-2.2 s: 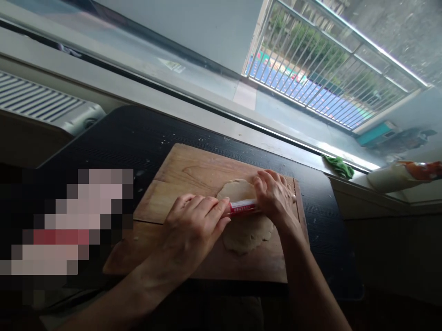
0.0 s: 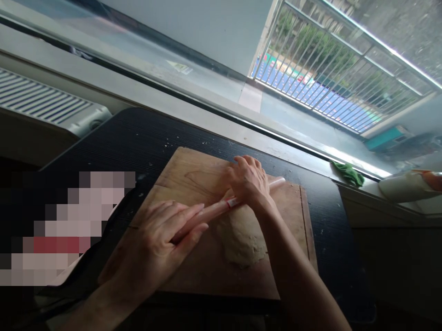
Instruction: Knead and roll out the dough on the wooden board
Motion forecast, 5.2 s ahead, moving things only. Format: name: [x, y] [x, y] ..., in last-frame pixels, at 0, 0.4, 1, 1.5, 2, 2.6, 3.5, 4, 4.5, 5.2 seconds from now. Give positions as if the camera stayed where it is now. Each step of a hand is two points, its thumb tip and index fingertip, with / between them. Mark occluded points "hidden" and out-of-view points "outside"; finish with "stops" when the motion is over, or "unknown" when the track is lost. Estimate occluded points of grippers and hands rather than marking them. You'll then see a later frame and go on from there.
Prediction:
wooden rolling pin with red and white label: [221, 208] [219, 203] [225, 225] [226, 227] [250, 223] [263, 221] [265, 228] [264, 237] [270, 236] [272, 231]
left hand: [201, 230]/[204, 209] [196, 226]/[200, 205] [207, 247]/[210, 223] [205, 255]/[210, 228] [237, 212]/[230, 211] [270, 186]/[266, 177] [262, 196]/[260, 176] [251, 211]/[257, 190] [273, 206]/[278, 191] [266, 212]/[276, 196]
right hand: [231, 168]/[233, 160] [228, 161]/[231, 155] [249, 192]/[246, 183] [250, 198]/[248, 186] [280, 224]/[279, 211] [283, 248]/[284, 227] [285, 258]/[288, 235] [285, 266]/[285, 247] [282, 260]/[284, 240] [285, 256]/[285, 238]

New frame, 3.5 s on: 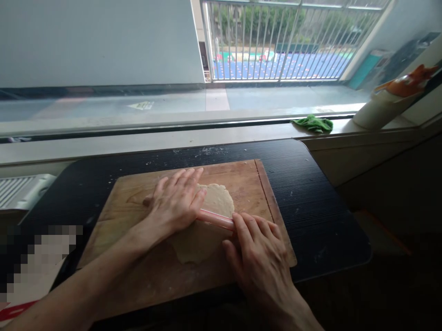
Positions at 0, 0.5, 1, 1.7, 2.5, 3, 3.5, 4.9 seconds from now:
wooden rolling pin with red and white label: [211, 219] [207, 228] [211, 225] [215, 219] [221, 214] [223, 206] [216, 220] [232, 196]
left hand: [204, 189]/[202, 170] [190, 209]/[195, 186] [205, 195]/[213, 178] [206, 203]/[216, 184] [217, 181]/[221, 167] [228, 170]/[229, 158] [207, 198]/[213, 179] [222, 177]/[227, 166]
right hand: [230, 240]/[232, 216] [233, 248]/[232, 229] [232, 244]/[232, 222] [234, 238]/[234, 220] [241, 234]/[238, 223] [243, 224]/[245, 223] [243, 245]/[240, 232] [248, 215]/[248, 209]

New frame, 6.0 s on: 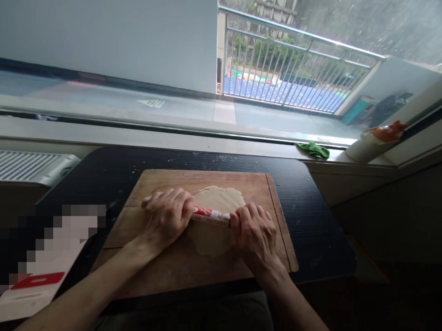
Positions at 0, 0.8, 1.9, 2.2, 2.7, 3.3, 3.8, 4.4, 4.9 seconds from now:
wooden rolling pin with red and white label: [207, 214] [209, 211] [205, 225] [205, 225] [205, 219] [204, 222] [203, 230] [207, 206] [205, 215]
left hand: [193, 199]/[189, 205] [194, 197]/[192, 201] [188, 212]/[188, 210] [187, 212]/[187, 211] [186, 208]/[187, 209] [188, 216]/[188, 212] [183, 223]/[186, 218] [198, 193]/[197, 185] [199, 207]/[198, 195]
right hand: [235, 214]/[238, 221] [240, 208]/[242, 215] [241, 222]/[241, 224] [242, 220]/[241, 223] [242, 213]/[241, 217] [243, 216]/[241, 218] [243, 227]/[242, 225] [240, 193]/[242, 190] [238, 209]/[240, 203]

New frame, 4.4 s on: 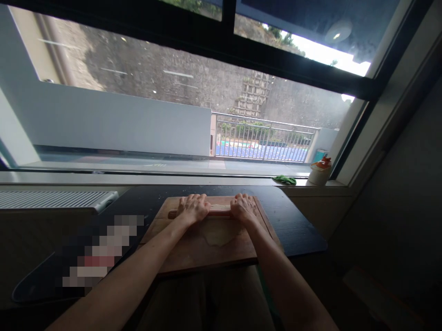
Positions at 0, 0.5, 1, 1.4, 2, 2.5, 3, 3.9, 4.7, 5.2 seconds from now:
left hand: [207, 202]/[206, 200] [209, 208]/[207, 205] [210, 206]/[207, 208] [211, 204]/[208, 210] [210, 207]/[208, 206] [210, 196]/[206, 195] [212, 207]/[208, 208] [212, 206]/[207, 208] [211, 202]/[206, 203] [211, 200]/[206, 201]

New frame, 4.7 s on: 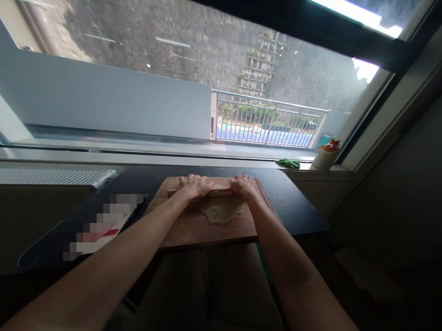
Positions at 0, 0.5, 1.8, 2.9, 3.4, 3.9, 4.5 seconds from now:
wooden rolling pin with red and white label: [213, 193] [213, 192] [213, 190] [213, 193] [213, 203] [217, 192] [214, 194]
left hand: [211, 183]/[207, 184] [211, 181]/[207, 182] [209, 177]/[205, 175] [210, 184]/[206, 185] unknown
right hand: [232, 180]/[235, 181] [232, 180]/[235, 183] [231, 176]/[233, 178] [233, 182]/[235, 187] [233, 197]/[236, 197] [228, 177]/[230, 181] [229, 178]/[229, 179]

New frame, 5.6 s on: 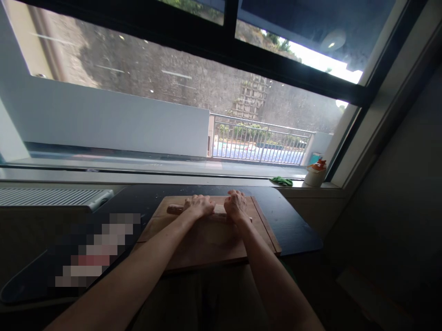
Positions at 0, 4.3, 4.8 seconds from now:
wooden rolling pin with red and white label: [211, 215] [236, 198] [236, 198]
right hand: [231, 197]/[229, 193] [240, 208]/[245, 206] [240, 208]/[245, 205]

